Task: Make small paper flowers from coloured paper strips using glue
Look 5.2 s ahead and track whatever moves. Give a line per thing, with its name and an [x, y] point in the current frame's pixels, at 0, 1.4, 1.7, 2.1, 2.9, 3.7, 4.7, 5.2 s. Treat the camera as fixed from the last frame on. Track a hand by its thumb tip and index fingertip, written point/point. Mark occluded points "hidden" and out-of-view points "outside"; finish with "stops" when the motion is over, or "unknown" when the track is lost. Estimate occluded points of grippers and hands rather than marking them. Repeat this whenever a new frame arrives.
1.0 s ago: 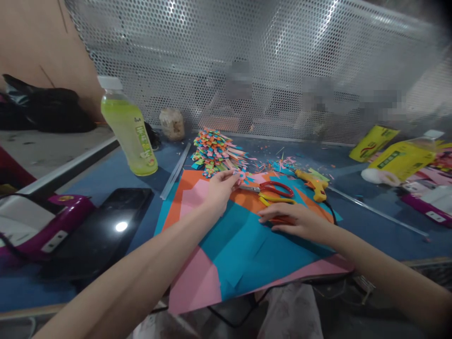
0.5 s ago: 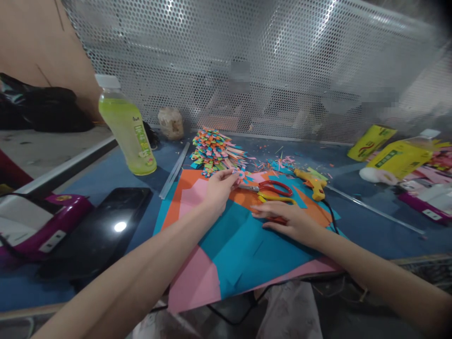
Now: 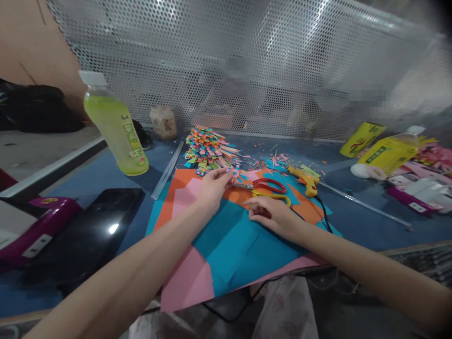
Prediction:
small pink and blue paper flower: [237, 175] [236, 176] [236, 175] [236, 176] [239, 175] [250, 185] stops
left hand: [236, 171]/[231, 170] [235, 171]/[230, 170] [236, 171]/[230, 171] [236, 171]/[231, 171] [238, 173]/[233, 173] [249, 183]/[246, 182] stops
right hand: [252, 217]/[244, 207] [256, 218]/[240, 206] [264, 218]/[250, 203] [265, 238]/[243, 224] [259, 238]/[253, 238] [260, 235]/[254, 231] [261, 233]/[254, 236] [265, 235]/[255, 225]

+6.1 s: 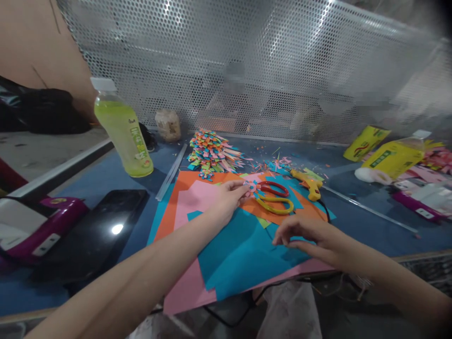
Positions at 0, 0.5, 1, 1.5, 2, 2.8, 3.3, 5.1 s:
right hand: [287, 245]/[277, 241] [279, 163]/[277, 159] [263, 161]/[260, 148] [274, 156]/[271, 158] [271, 152]/[269, 152] [294, 259]/[274, 257] [291, 267]/[268, 247] [338, 286]/[320, 310]

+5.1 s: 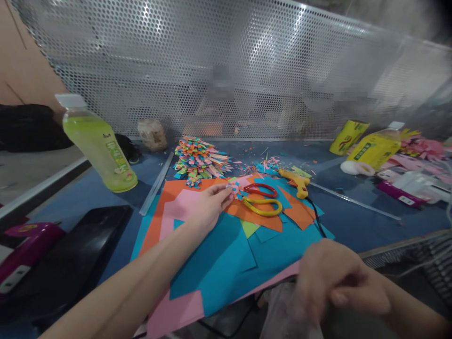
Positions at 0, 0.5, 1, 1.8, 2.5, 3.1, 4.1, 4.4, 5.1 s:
small pink and blue paper flower: [236, 189] [226, 186] [228, 187] [229, 187] [231, 186] [235, 186] [238, 186] [238, 186] [256, 164]
left hand: [232, 190]/[230, 189] [225, 182]/[219, 182] [228, 184]/[222, 184] [230, 185]/[223, 185] [230, 184]/[224, 184] [232, 183]/[227, 183] [239, 190]/[234, 187] [238, 191]/[231, 189] [209, 166]/[205, 167]
right hand: [319, 291]/[305, 318] [254, 233]/[238, 214] [261, 231]/[256, 231] [277, 256]/[258, 227] [284, 247]/[268, 240] [264, 220]/[262, 222] [238, 188]/[248, 198] [239, 188]/[232, 187] [259, 161]/[258, 163]

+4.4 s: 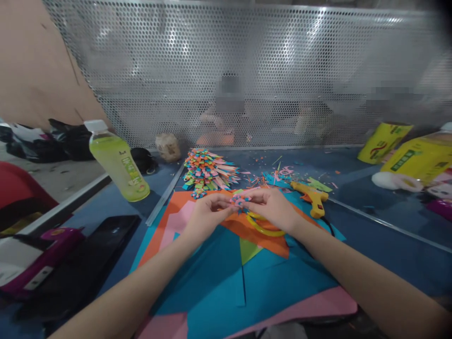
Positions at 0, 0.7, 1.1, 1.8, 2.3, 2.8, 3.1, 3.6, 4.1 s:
small pink and blue paper flower: [240, 202] [259, 179] [259, 180] [255, 185] [255, 188] [255, 185] [249, 191] [233, 197] [226, 196]
left hand: [239, 207]/[234, 204] [210, 180]/[208, 181] [217, 191]/[217, 190] unknown
right hand: [239, 206]/[233, 203] [262, 176]/[262, 178] [261, 179]/[261, 177] [256, 186]/[257, 179] [254, 188]/[258, 185] [254, 189]/[258, 185] [251, 187]/[251, 190] [246, 205]/[240, 196] unknown

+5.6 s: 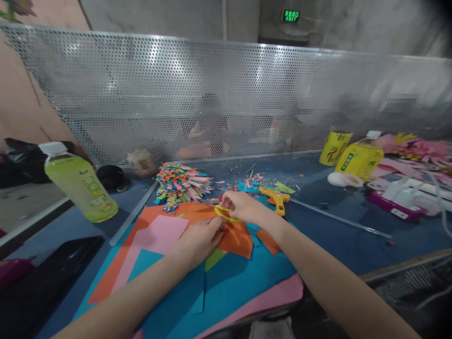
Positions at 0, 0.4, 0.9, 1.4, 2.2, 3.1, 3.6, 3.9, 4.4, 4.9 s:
yellow hot glue gun: [277, 198] [277, 198] [277, 198] [276, 201] [243, 172] [223, 185] [222, 185] stops
tiny thin paper strip: hidden [206, 206] [203, 211] [199, 208] [189, 208] [185, 209] stops
left hand: [222, 233]/[227, 229] [201, 214]/[198, 207] [200, 219]/[199, 210] [196, 213]/[194, 209] [188, 208]/[187, 214] [185, 207]/[181, 216] stops
right hand: [231, 213]/[222, 207] [210, 210]/[217, 218] [214, 222]/[215, 228] [255, 188]/[267, 195] [244, 184]/[249, 178] [233, 197]/[234, 187] stops

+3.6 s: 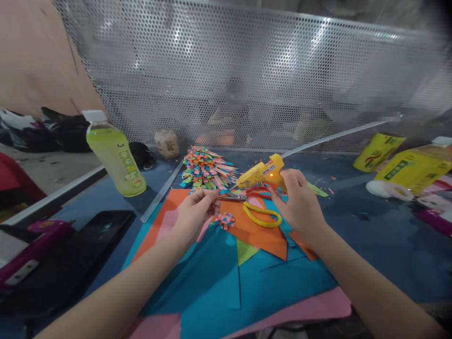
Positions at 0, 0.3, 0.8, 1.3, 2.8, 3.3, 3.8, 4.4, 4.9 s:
yellow hot glue gun: [263, 173] [263, 173] [264, 173] [264, 173] [293, 177] [303, 175] [295, 193] [300, 201] [300, 201]
tiny thin paper strip: [221, 192] [222, 192] [221, 191] [220, 192] [229, 195] [232, 197] [224, 190] [212, 185] [218, 188]
left hand: [222, 192]/[216, 199] [222, 192]/[217, 198] [220, 190]/[215, 198] [219, 190]/[214, 197] [229, 196]/[224, 201] [233, 198]/[228, 207] [226, 192]/[220, 199] [213, 185]/[208, 192] [218, 188]/[214, 193]
right hand: [274, 188]/[276, 178] [274, 189]/[274, 179] [277, 187]/[276, 178] [277, 188]/[274, 178] [288, 180]/[302, 182] [314, 189]/[317, 177] [301, 197]/[304, 193] [226, 222]/[224, 211] [231, 218]/[233, 202]

